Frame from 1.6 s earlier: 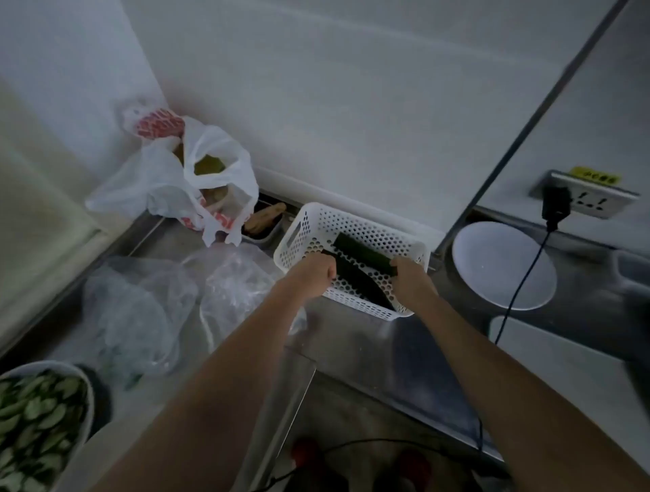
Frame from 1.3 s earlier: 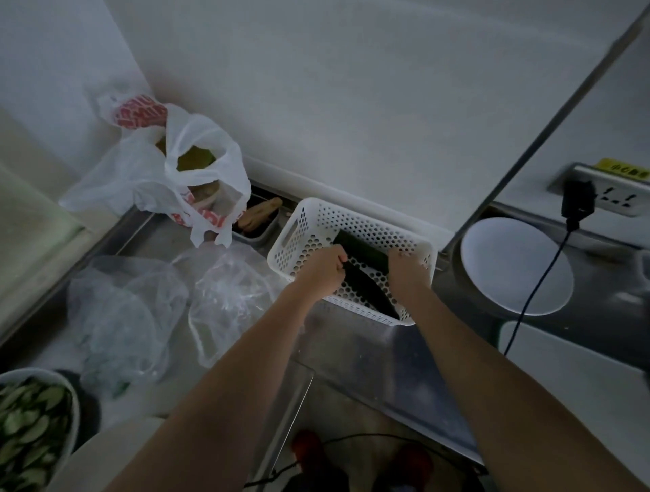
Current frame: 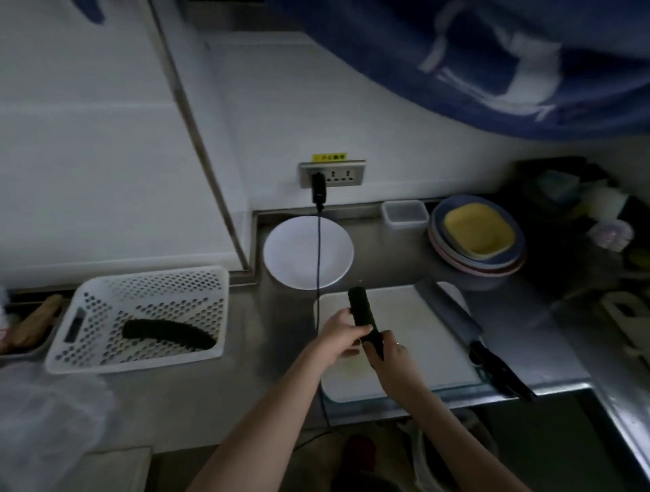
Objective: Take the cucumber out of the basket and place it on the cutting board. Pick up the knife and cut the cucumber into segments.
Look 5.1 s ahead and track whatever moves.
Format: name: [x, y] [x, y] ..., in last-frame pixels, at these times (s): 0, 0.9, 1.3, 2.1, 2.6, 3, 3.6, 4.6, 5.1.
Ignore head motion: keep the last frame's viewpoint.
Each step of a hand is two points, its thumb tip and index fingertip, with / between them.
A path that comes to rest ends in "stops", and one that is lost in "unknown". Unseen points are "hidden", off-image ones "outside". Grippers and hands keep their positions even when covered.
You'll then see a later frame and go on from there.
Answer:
green cucumber: [366, 323] [389, 331] [389, 322] [387, 325] [386, 325] [389, 322] [394, 328] [392, 326] [398, 330]
black-handled kitchen knife: [470, 335] [468, 321] [472, 322] [441, 312] [424, 320] [452, 310] [451, 317] [426, 324] [422, 322]
left hand: [371, 327]/[359, 311] [390, 361]/[398, 328] [398, 330]/[404, 314] [397, 338]/[405, 323] [401, 337]/[404, 320] [405, 330]/[389, 311] [452, 315]/[452, 304] [389, 315]/[376, 318] [397, 321]/[383, 323]
right hand: [366, 340]/[373, 345] [462, 346]/[474, 319] [468, 338]/[470, 319] [445, 333]/[446, 340] [434, 360]/[433, 350] [454, 327]/[454, 329] [457, 339]/[456, 323] [429, 341]/[428, 346] [421, 345]/[422, 353]

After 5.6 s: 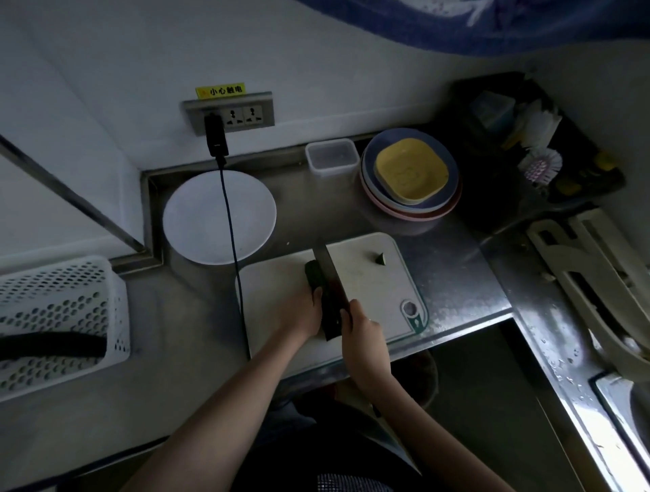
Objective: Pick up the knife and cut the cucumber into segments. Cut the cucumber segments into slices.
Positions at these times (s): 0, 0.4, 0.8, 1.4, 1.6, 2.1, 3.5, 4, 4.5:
green cucumber: [323, 299] [324, 298] [324, 298] [324, 297] [323, 298] [321, 298] [323, 300] [337, 296] [339, 298]
black-handled kitchen knife: [334, 287] [334, 289] [333, 288] [332, 289] [330, 294] [327, 295] [364, 283] [380, 281] [398, 293]
left hand: [317, 285]/[317, 307] [318, 286]/[319, 307] [318, 285]/[319, 303] [317, 286]/[319, 304] [315, 287]/[315, 301] [315, 293]/[313, 297] [315, 286]/[312, 300] [331, 281]/[316, 310] [323, 320]/[336, 299]
right hand: [343, 309]/[345, 320] [341, 312]/[345, 324] [341, 314]/[344, 323] [339, 314]/[342, 325] [341, 328]/[339, 331] [342, 334]/[344, 312] [375, 308]/[389, 277] [389, 310]/[400, 284] [401, 324]/[412, 301]

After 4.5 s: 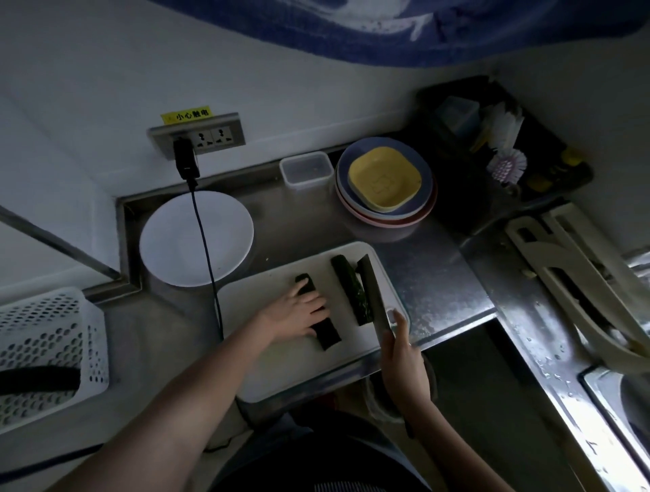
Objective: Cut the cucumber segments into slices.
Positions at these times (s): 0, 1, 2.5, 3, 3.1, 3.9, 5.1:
green cucumber: [318, 311] [280, 321] [278, 322] stops
black-handled kitchen knife: [377, 302] [325, 311] [321, 314] [320, 309] [317, 310] [319, 312] [315, 307]
left hand: [306, 335]/[318, 312] [284, 340]/[300, 310] [272, 354]/[300, 318] [278, 347]/[302, 316] [276, 347]/[300, 316] [275, 350]/[301, 317] [282, 343]/[302, 315]
right hand: [381, 334]/[391, 309] [336, 337]/[345, 313] [347, 351]/[338, 330] [335, 332]/[340, 330] [333, 334]/[338, 330] [345, 341]/[340, 330] [333, 326]/[337, 326]

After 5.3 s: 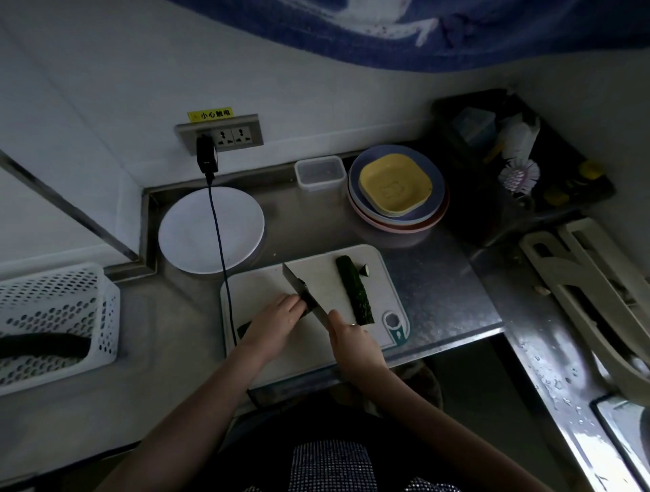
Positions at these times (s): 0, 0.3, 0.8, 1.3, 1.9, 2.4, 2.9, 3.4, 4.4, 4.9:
black-handled kitchen knife: [312, 301] [308, 303] [309, 304] [325, 295] [303, 300] [305, 304] [304, 293] [301, 301] [304, 305] [331, 288]
right hand: [329, 324]/[333, 324] [324, 327]/[329, 321] [338, 337]/[330, 322] [336, 319]/[341, 319] [318, 325]/[323, 321] [333, 334]/[327, 322] [323, 322]/[329, 318] [318, 326]/[324, 322] [336, 335]/[328, 322] [357, 320]/[349, 306]

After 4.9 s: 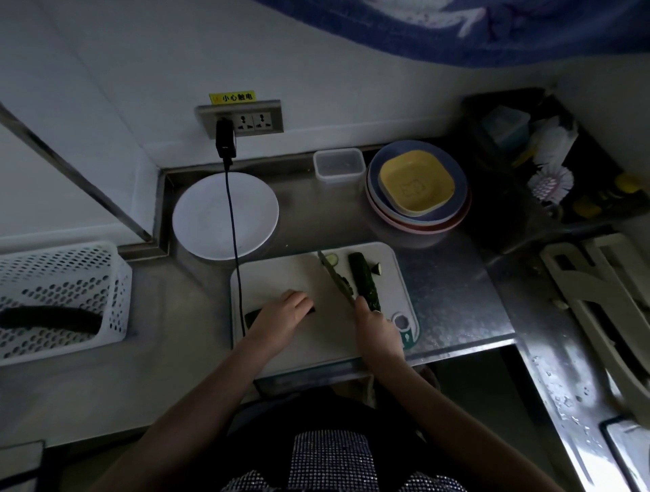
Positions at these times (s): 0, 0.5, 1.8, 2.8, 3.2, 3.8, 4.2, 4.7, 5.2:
green cucumber: [278, 313] [284, 313] [284, 313] [268, 311] [273, 315] [271, 312] [258, 315] [245, 320] [243, 320]
black-handled kitchen knife: [342, 285] [341, 288] [349, 309] [308, 299] [307, 301] [307, 306] [311, 304] [306, 305] [306, 305]
left hand: [289, 328]/[306, 313] [341, 314]/[348, 289] [356, 293]/[336, 299] [281, 333]/[306, 307] [281, 331]/[302, 309] [277, 331]/[300, 309] [275, 333]/[297, 313] [289, 317]/[303, 307] [287, 316]/[300, 309]
right hand: [367, 319]/[359, 304] [356, 307]/[363, 308] [363, 337]/[367, 320] [320, 326]/[327, 320] [321, 328]/[326, 322] [331, 341]/[326, 323] [329, 335]/[328, 327] [317, 328]/[325, 334] [319, 331]/[325, 331]

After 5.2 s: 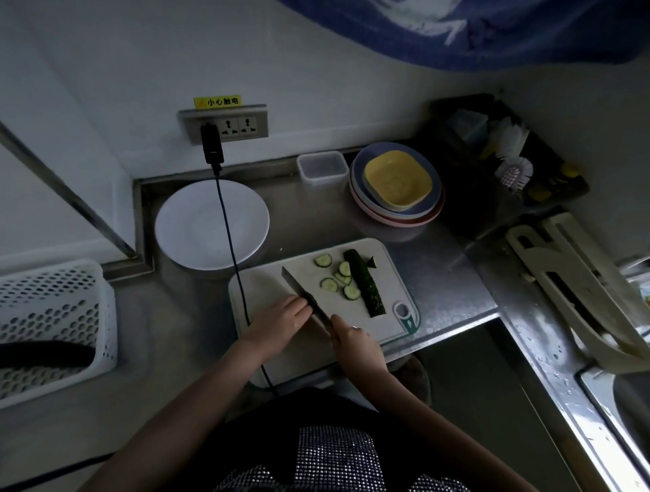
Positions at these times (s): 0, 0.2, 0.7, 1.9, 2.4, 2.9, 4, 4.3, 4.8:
black-handled kitchen knife: [313, 304] [311, 303] [328, 290] [306, 301] [327, 286] [308, 299] [302, 302] [303, 302] [311, 297]
left hand: [295, 317]/[306, 310] [291, 320]/[305, 309] [295, 319]/[303, 314] [285, 327]/[298, 311] [293, 319]/[301, 313] [291, 328]/[306, 308] [287, 331]/[301, 312] [290, 321]/[299, 312] [296, 318]/[303, 312]
right hand: [330, 328]/[335, 327] [332, 331]/[332, 325] [346, 320]/[346, 317] [330, 329]/[329, 324] [342, 307]/[345, 310] [325, 324]/[332, 326] [327, 331]/[326, 325] [329, 329]/[329, 322] [327, 321]/[335, 326]

